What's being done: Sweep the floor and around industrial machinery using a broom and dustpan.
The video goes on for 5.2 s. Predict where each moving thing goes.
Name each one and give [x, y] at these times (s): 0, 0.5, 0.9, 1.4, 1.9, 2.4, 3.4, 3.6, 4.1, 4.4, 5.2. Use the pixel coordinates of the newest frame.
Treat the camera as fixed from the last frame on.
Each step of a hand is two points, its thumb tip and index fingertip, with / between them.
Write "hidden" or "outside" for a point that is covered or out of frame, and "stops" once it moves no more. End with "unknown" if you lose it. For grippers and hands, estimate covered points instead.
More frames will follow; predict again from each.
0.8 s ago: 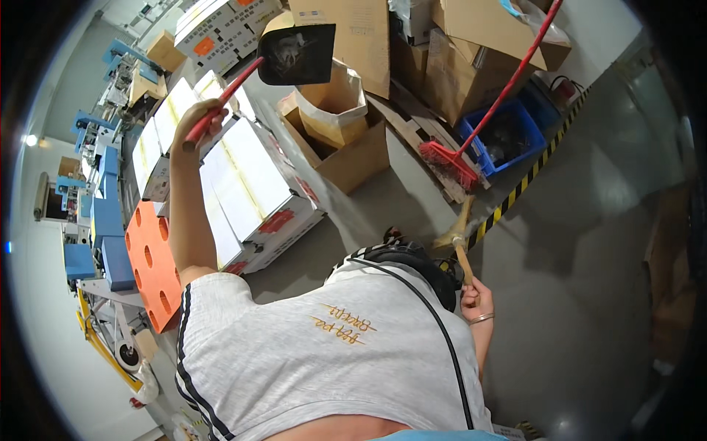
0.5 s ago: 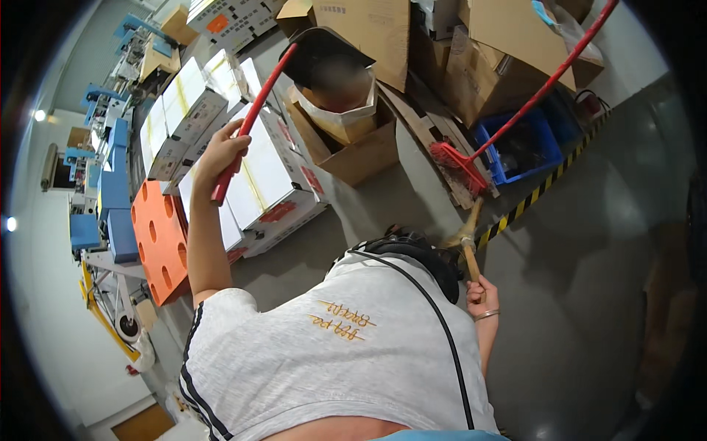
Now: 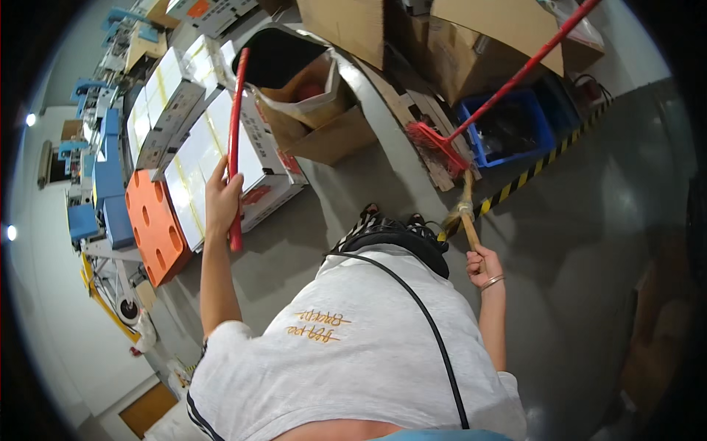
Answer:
black dustpan with red handle: [276, 57] [292, 52] [292, 47] [287, 4] [403, 26] [410, 61] [386, 52] [379, 61] [357, 56] [360, 55] [367, 49]
straw broom with wooden handle: [465, 209] [476, 216] [479, 217] [481, 218] [483, 217] [486, 197] [416, 22] outside outside outside outside
left hand: [239, 178]/[228, 157] [238, 179]/[227, 157] [246, 186]/[233, 164] [205, 174]/[192, 142] outside [396, 27]/[394, 29] [389, 14]/[396, 10] [383, 24]/[383, 23] [371, 25]/[372, 30] stops
right hand: [476, 244]/[477, 253] [489, 254]/[490, 264] [491, 253]/[492, 261] [490, 256]/[489, 260] [513, 245]/[507, 244] [503, 231]/[514, 232] outside outside outside outside outside

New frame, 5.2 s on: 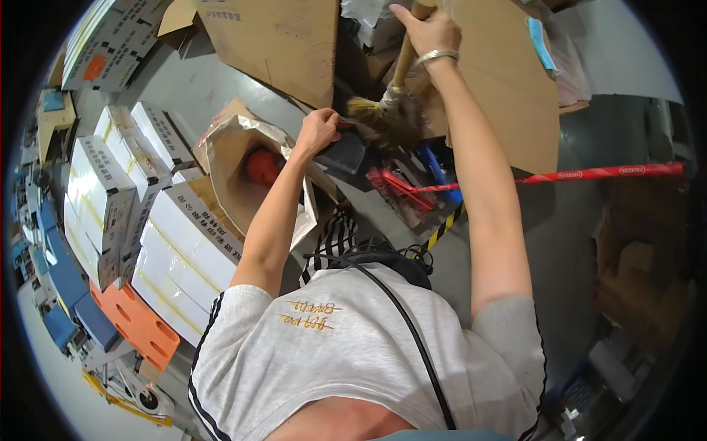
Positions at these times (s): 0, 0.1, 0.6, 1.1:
straw broom with wooden handle: [394, 96] [404, 94] [412, 79] [394, 80]
left hand: [337, 115]/[338, 120] [341, 115]/[341, 120] [350, 111]/[350, 115] [381, 101]/[377, 95]
right hand: [404, 6]/[422, 5] [409, 5]/[431, 7] outside/[465, 2] [432, 32]/[444, 28]

